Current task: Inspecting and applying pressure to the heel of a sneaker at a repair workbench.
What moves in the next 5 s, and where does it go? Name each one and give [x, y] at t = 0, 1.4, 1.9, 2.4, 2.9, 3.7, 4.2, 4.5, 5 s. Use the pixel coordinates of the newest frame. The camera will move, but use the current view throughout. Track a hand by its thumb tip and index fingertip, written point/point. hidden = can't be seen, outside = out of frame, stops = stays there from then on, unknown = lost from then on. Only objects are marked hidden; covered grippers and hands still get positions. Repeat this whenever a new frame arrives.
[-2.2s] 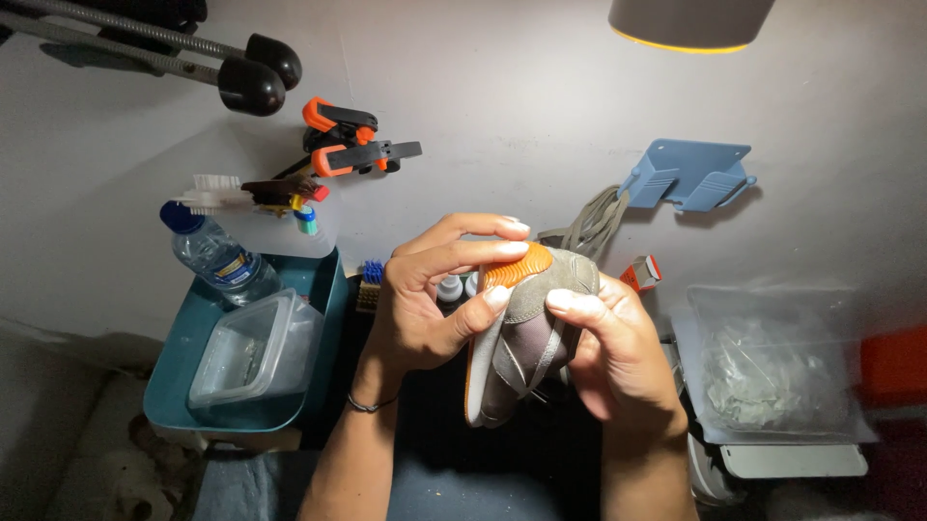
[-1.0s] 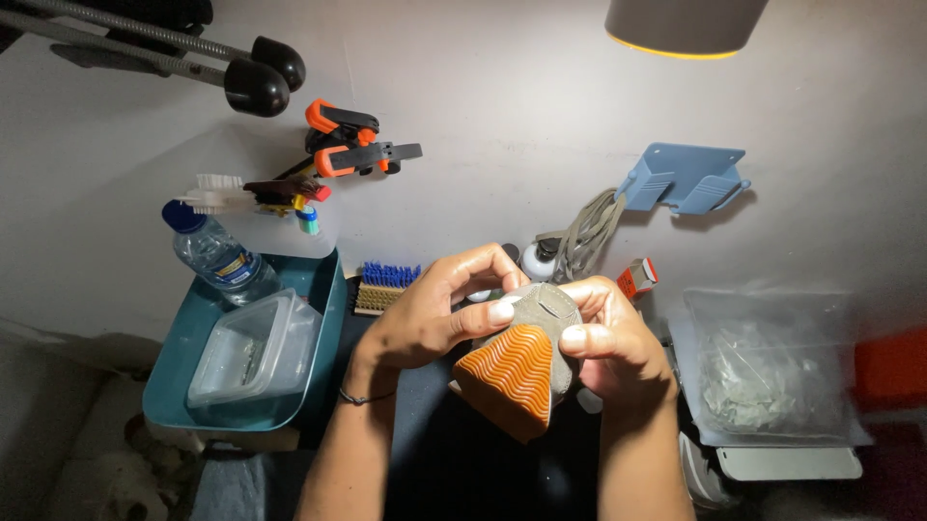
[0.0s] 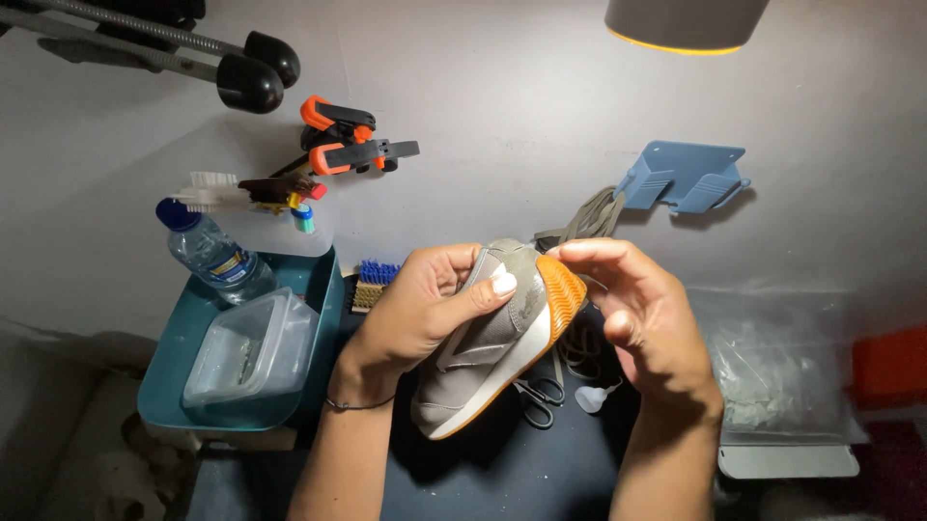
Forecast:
left hand: [528, 282]/[523, 297] [533, 303]/[543, 271] [534, 305]/[541, 270] [538, 306]/[545, 270] [534, 306]/[543, 268] stops
right hand: [609, 327]/[564, 246] [555, 325]/[561, 242] [556, 330]/[561, 244] [559, 331]/[565, 244] [556, 330]/[562, 243] stops

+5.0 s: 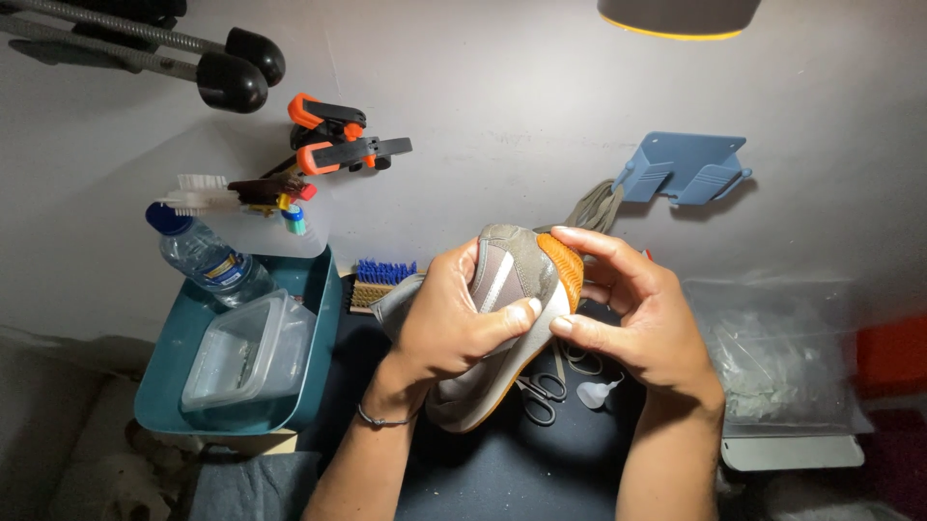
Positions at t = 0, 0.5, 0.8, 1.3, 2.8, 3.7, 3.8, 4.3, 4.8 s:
left hand: [529, 302]/[539, 264] [537, 300]/[538, 260] [532, 306]/[542, 266] [537, 298]/[544, 257] [554, 300]/[559, 285] [547, 295]/[552, 276] [548, 295]/[554, 278] [547, 292]/[559, 262] [556, 285]/[550, 276]
right hand: [551, 324]/[557, 239] [552, 323]/[557, 238] [554, 322]/[556, 238] [556, 299]/[563, 256] [563, 300]/[570, 268] [567, 289]/[568, 264] [568, 288]/[568, 264] [558, 289]/[567, 263] [564, 280]/[554, 274]

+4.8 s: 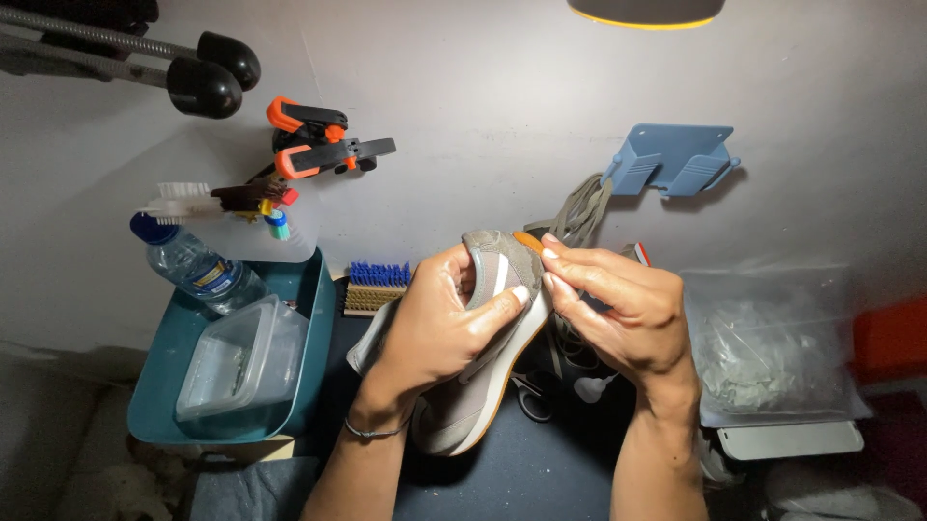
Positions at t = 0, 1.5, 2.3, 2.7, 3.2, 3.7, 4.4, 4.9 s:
grey sneaker with orange sole: [490, 339] [495, 321] [497, 310] [499, 310] [497, 314] [495, 313] [497, 319] [497, 322]
left hand: [540, 284]/[534, 275] [540, 291]/[516, 284] [543, 280]/[526, 285] [547, 284]/[532, 280] [540, 313]/[529, 284] [538, 301]/[525, 284] [531, 296]/[520, 296] [479, 236]/[501, 281]
right hand: [549, 278]/[539, 272] [541, 299]/[542, 241] [535, 321]/[543, 255] [537, 322]/[546, 256] [536, 326]/[545, 259] [532, 325]/[541, 259] [530, 316]/[542, 254] [581, 250]/[555, 257]

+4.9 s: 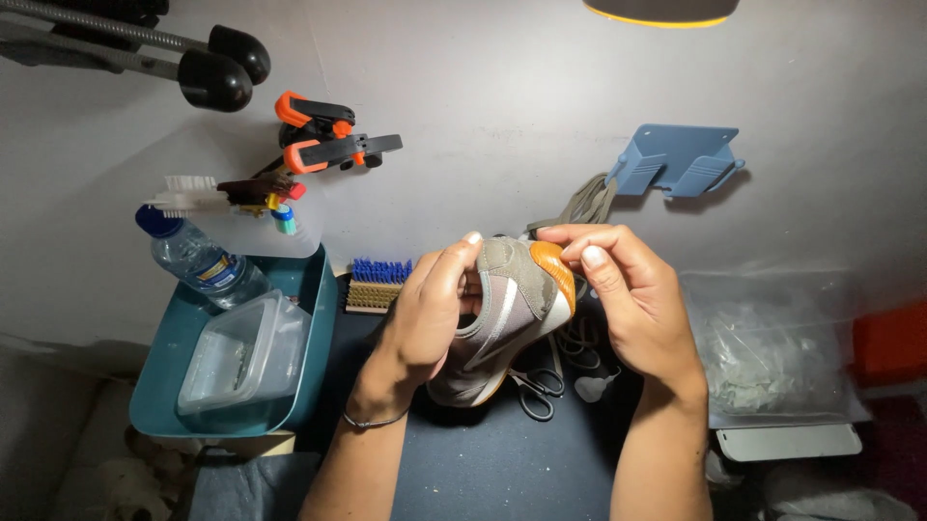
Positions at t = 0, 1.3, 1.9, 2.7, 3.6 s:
grey sneaker with orange sole: [501, 318] [508, 320] [518, 316] [512, 322] [525, 314]
left hand: [484, 233]/[505, 278] [489, 256]/[521, 280] [520, 244]/[551, 276] [533, 269]/[544, 273] [558, 279]/[570, 257]
right hand: [586, 248]/[560, 255] [593, 252]/[581, 241] [567, 260]/[547, 223] [553, 296]/[534, 221] [574, 253]/[522, 222]

